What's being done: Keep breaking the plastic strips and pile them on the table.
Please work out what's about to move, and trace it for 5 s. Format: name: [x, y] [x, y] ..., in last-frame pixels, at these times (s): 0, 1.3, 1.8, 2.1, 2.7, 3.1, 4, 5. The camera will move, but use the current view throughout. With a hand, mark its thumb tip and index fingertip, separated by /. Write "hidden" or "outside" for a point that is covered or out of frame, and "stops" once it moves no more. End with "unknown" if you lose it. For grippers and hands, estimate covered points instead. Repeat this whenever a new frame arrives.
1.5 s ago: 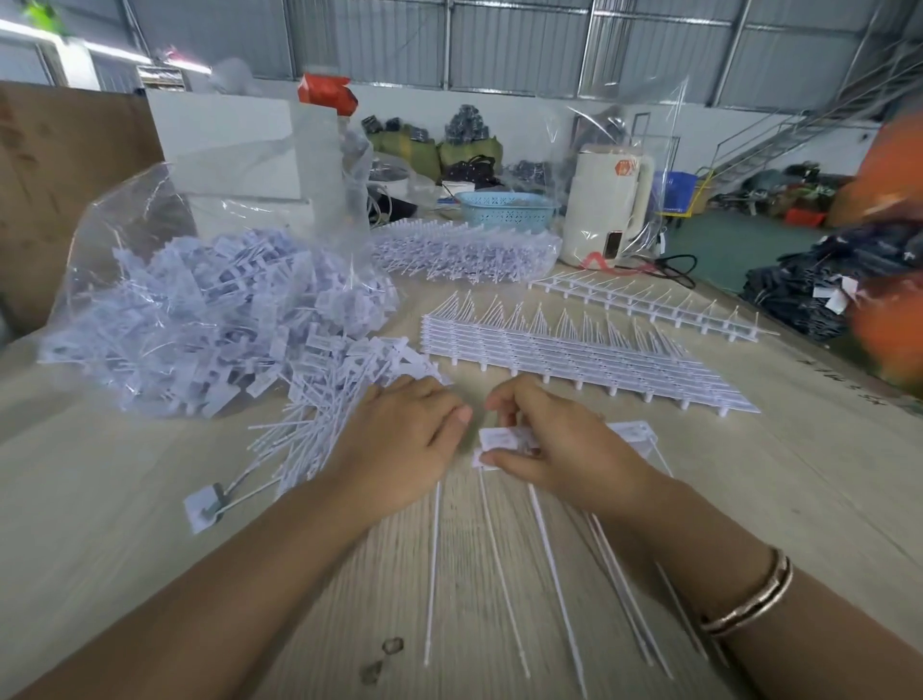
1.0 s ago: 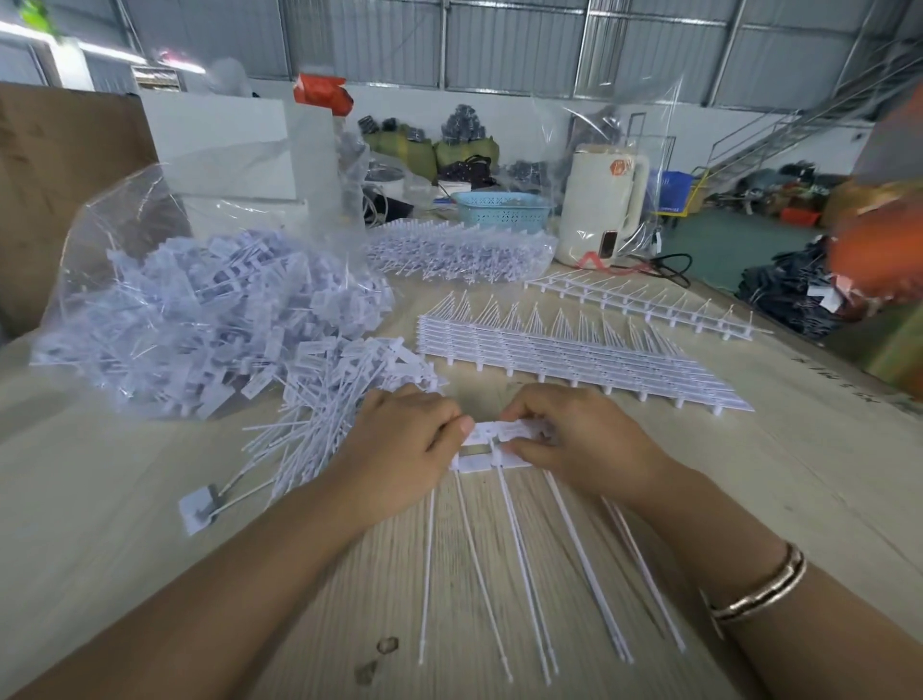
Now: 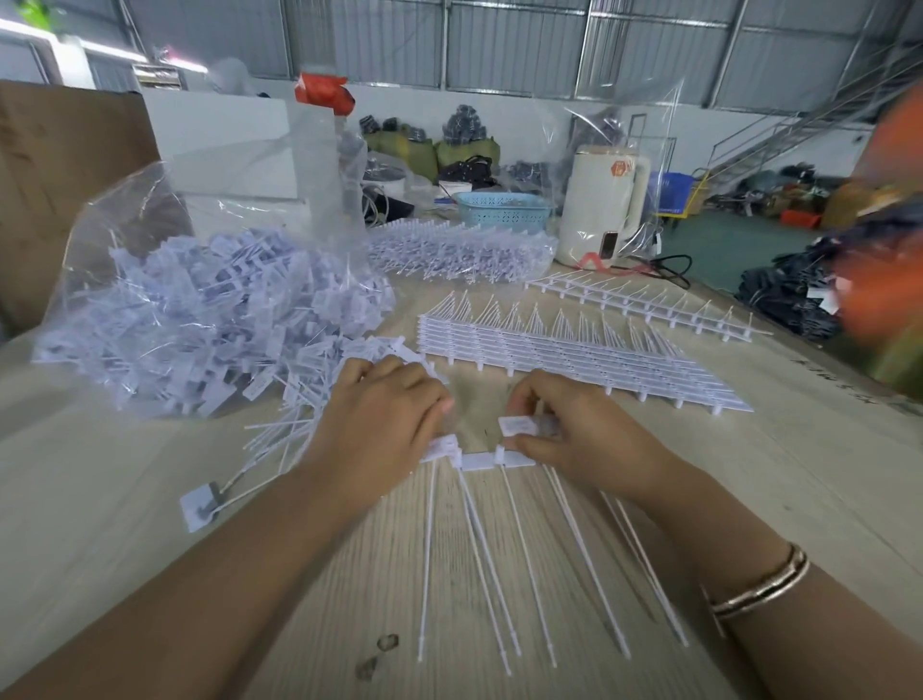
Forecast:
row of joined white plastic ties: [522, 447] [549, 434] [523, 434] [529, 437] [574, 446] [578, 450] [583, 440] [613, 449]
left hand: [454, 398]/[442, 410] [452, 407]/[442, 407] [494, 418]/[485, 434] [503, 425]/[482, 435] [435, 380]/[420, 421] [436, 409]/[448, 393] [450, 430]/[460, 419] [440, 438]/[475, 438]
right hand: [505, 441]/[512, 416] [541, 425]/[539, 403] [528, 432]/[518, 409] [528, 425]/[521, 411] [574, 408]/[566, 401] [571, 414]/[564, 411] [589, 408]/[584, 398] [595, 405]/[580, 405]

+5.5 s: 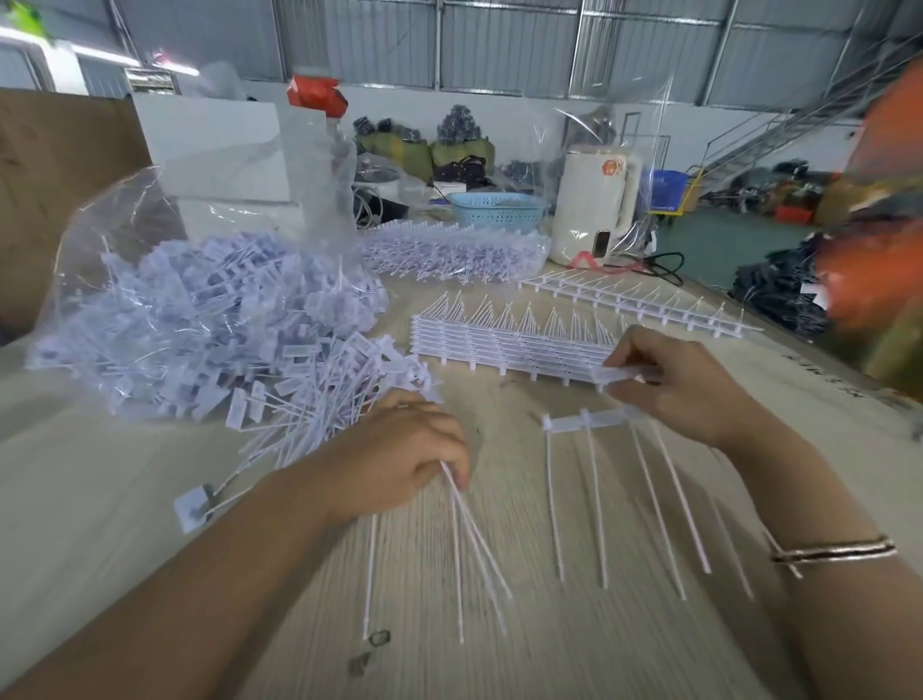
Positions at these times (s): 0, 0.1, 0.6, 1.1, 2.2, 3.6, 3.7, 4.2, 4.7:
row of joined white plastic ties: [617, 414] [607, 419] [520, 428] [543, 469] [525, 429] [509, 447] [505, 422] [514, 441] [529, 431]
left hand: [444, 462]/[472, 482] [436, 461]/[478, 479] [490, 418]/[483, 445] [495, 432]/[474, 446] [499, 413]/[490, 449] [500, 421]/[476, 449] [500, 419]/[465, 442] [477, 441]/[445, 455] [458, 423]/[447, 423]
right hand: [611, 389]/[614, 376] [595, 399]/[597, 388] [520, 423]/[509, 409] [516, 418]/[510, 430] [525, 427]/[519, 406] [499, 420]/[487, 405] [512, 415]/[501, 407] [500, 431]/[504, 442] [512, 452]/[515, 431]

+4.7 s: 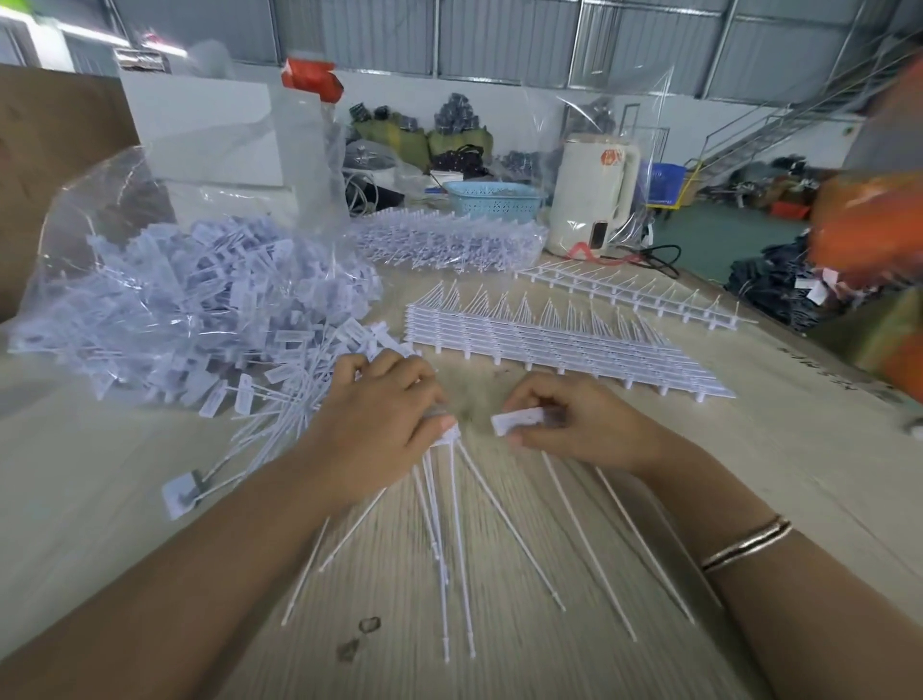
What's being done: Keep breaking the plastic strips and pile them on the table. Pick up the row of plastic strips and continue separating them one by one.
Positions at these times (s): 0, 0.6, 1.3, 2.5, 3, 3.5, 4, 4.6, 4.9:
row of joined white plastic ties: [522, 420] [509, 421] [512, 421] [482, 435] hidden hidden hidden hidden hidden
pile of loose white plastic ties: [306, 387] [306, 387] [306, 387] [306, 387] [332, 381] [325, 382] [344, 397] [381, 370] [357, 364]
left hand: [450, 410]/[439, 411] [482, 425]/[450, 439] [460, 393]/[450, 393] [442, 383]/[420, 371] [473, 418]/[382, 455] [460, 385]/[445, 388] [370, 352]/[293, 329] [374, 431]/[362, 343] [303, 420]/[324, 331]
right hand: [504, 441]/[508, 419] [490, 440]/[489, 424] [484, 440]/[486, 384] [463, 404]/[474, 407] [487, 465]/[486, 488] [585, 367]/[545, 358] [545, 396]/[504, 396] [534, 402]/[496, 404] [522, 414]/[480, 422]

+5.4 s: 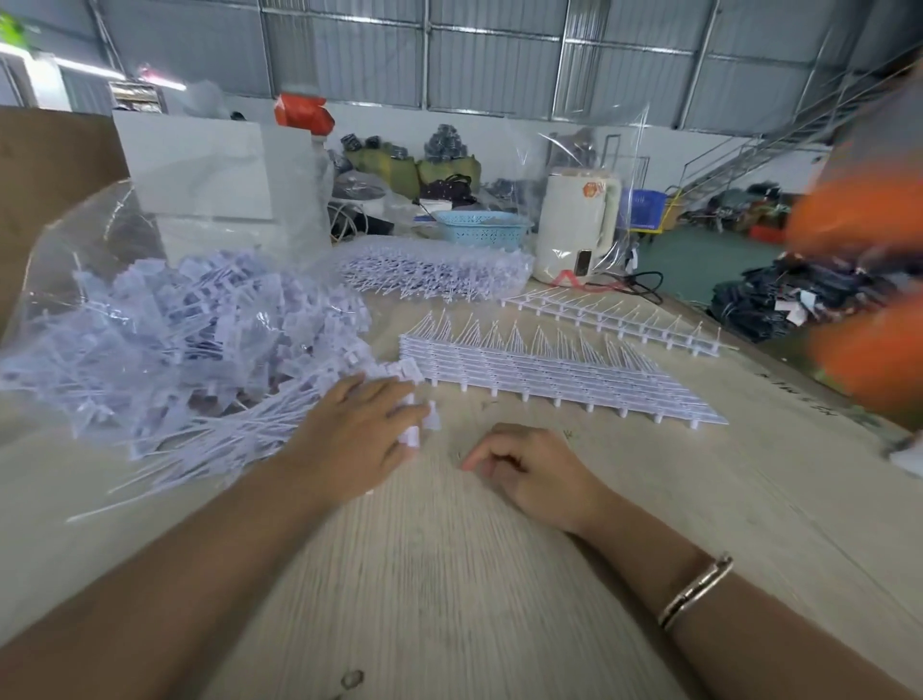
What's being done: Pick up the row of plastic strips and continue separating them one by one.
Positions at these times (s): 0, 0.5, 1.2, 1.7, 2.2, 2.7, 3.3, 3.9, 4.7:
row of joined white plastic ties: hidden hidden [564, 364] [563, 410] [545, 456] [420, 482] [499, 434] [554, 441] [560, 450]
left hand: [401, 460]/[429, 411] [424, 445]/[469, 417] [507, 433]/[528, 421] [499, 371]/[522, 382] [471, 349]/[502, 371] [436, 387]/[435, 363] [388, 486]/[414, 446] [411, 463]/[427, 425] [415, 474]/[423, 469]
right hand: [489, 462]/[458, 468] [507, 423]/[480, 427] [544, 363]/[535, 349] [512, 411]/[495, 379] [521, 394]/[498, 374] [452, 418]/[455, 418] [560, 412]/[535, 411] [426, 470]/[431, 444] [427, 462]/[419, 454]

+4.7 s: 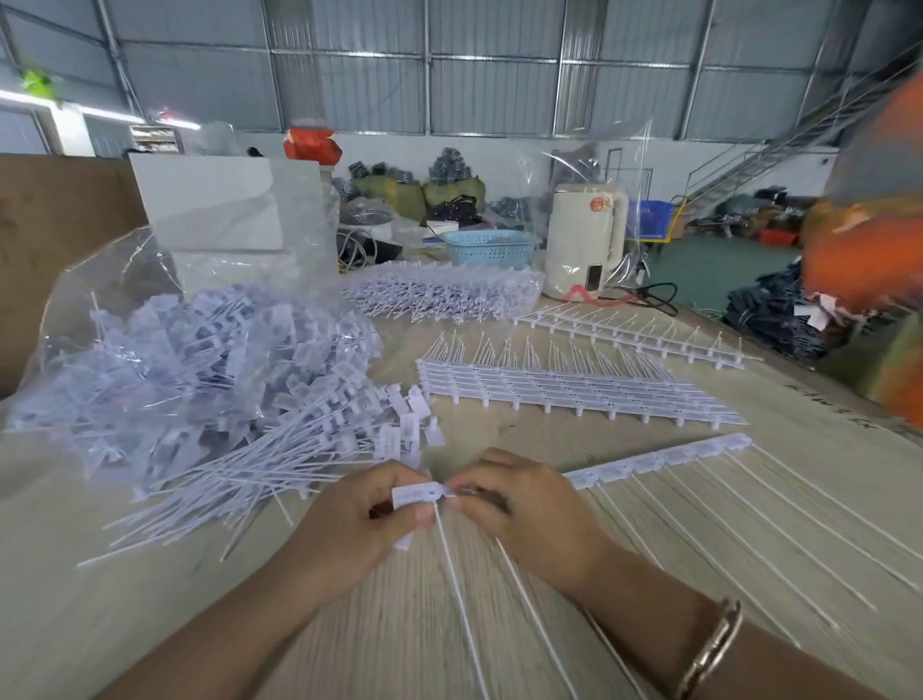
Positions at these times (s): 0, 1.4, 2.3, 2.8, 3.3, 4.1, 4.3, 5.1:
row of joined white plastic ties: [584, 478] [609, 454] [534, 479] [574, 469] [571, 470] [569, 474] [564, 478] [583, 469]
left hand: [432, 507]/[441, 502] [431, 490]/[427, 509] [419, 480]/[416, 511] [451, 512]/[434, 511] [449, 500]/[423, 517] [435, 500]/[431, 501] [449, 486]/[448, 509] [436, 510]/[426, 517]
right hand: [444, 494]/[436, 485] [494, 450]/[493, 469] [483, 448]/[466, 400] [468, 509]/[468, 494] [465, 491]/[462, 501] [455, 516]/[456, 488] [439, 514]/[450, 475] [502, 458]/[506, 479]

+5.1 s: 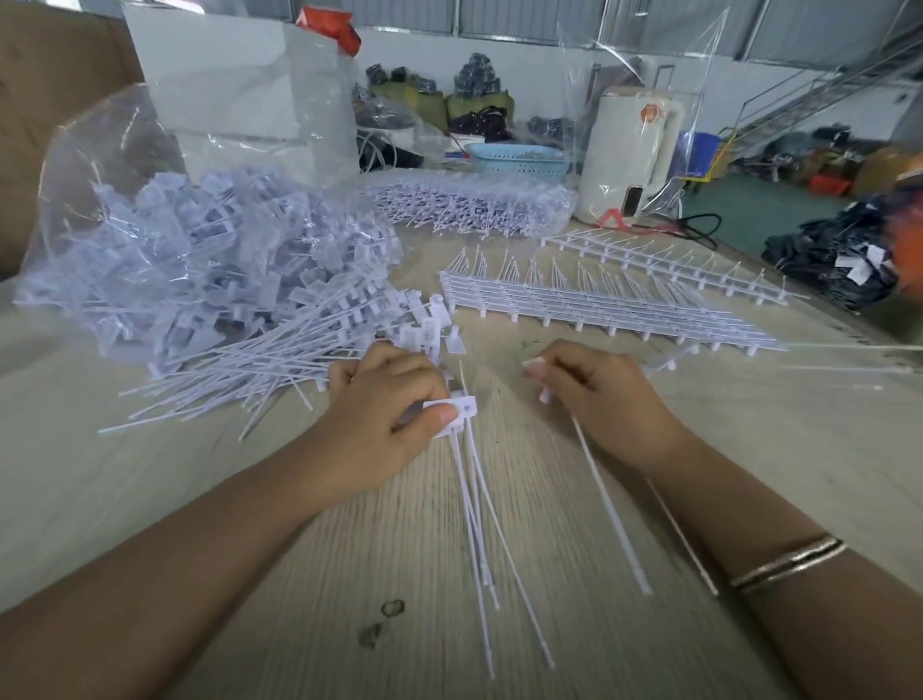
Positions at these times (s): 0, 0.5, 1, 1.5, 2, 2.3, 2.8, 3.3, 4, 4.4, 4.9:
row of joined white plastic ties: [613, 382] [591, 397] [536, 400] [562, 392] [551, 399] [520, 402] [515, 404] [515, 398] [495, 405] [499, 408] [507, 410]
left hand: [457, 408]/[444, 417] [462, 370]/[467, 397] [466, 394]/[448, 413] [454, 397]/[440, 416] [462, 376]/[462, 405] [467, 397]/[451, 413] [477, 396]/[455, 408] [451, 369]/[450, 392] [474, 407]/[451, 409] [458, 397]/[447, 410] [443, 384]/[435, 413]
right hand: [527, 367]/[529, 388] [460, 412]/[473, 372] [494, 416]/[487, 388] [507, 374]/[513, 398] [446, 417]/[466, 383] [470, 414]/[474, 397] [479, 396]/[497, 426] [465, 408]/[470, 365] [472, 405]/[483, 432] [479, 394]/[495, 425] [487, 393]/[484, 418]

